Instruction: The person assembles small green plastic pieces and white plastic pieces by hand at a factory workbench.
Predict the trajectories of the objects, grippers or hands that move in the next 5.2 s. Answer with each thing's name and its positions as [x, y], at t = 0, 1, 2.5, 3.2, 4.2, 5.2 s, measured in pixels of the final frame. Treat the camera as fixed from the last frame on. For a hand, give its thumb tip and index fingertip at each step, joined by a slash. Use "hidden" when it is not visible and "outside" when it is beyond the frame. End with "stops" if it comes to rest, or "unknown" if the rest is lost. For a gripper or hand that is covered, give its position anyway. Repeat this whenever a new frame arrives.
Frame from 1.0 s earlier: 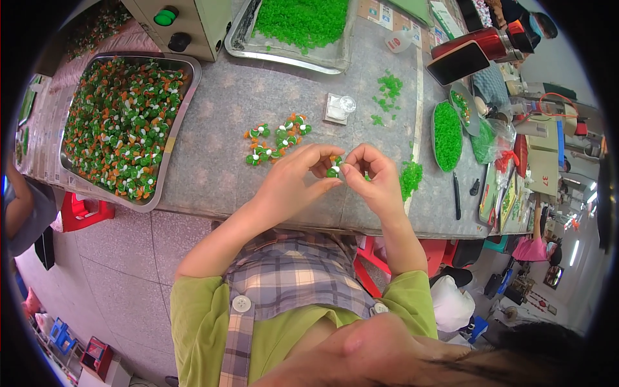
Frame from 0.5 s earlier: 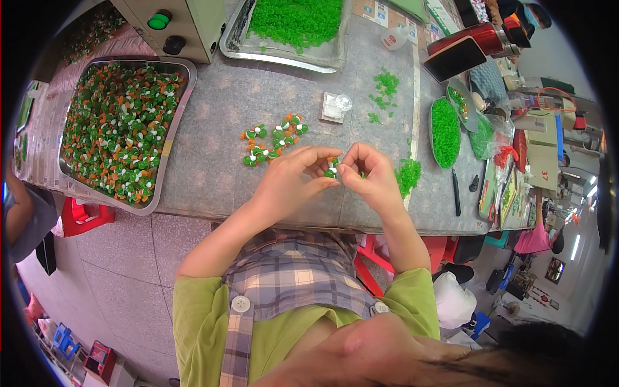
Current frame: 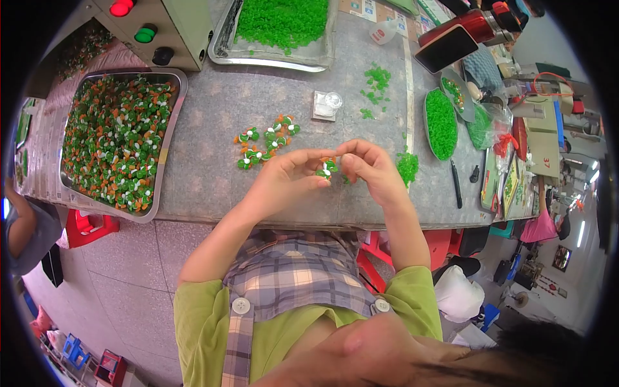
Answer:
green, orange and white plastic assembly: [327, 167] [316, 158] [325, 168] [307, 144] [319, 149] [322, 153]
left hand: [326, 182]/[333, 153] [310, 154]/[312, 153] [322, 166]/[322, 158] [303, 141]/[308, 124] [323, 161]/[320, 129] [330, 169]/[324, 136]
right hand: [344, 158]/[342, 156] [376, 119]/[378, 118] [335, 156]/[334, 156] [350, 103]/[350, 106] [334, 153]/[335, 149] [335, 154]/[337, 152]

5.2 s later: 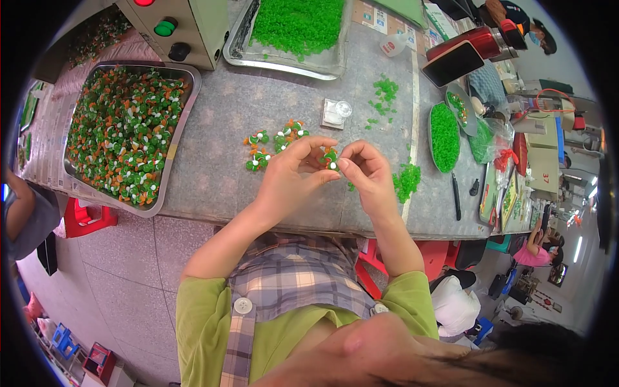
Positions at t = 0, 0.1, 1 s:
left hand: [337, 175]/[332, 142] [335, 175]/[331, 143] [237, 109]/[238, 98]
right hand: [342, 161]/[344, 159] [343, 161]/[344, 159] [365, 164]/[369, 163]

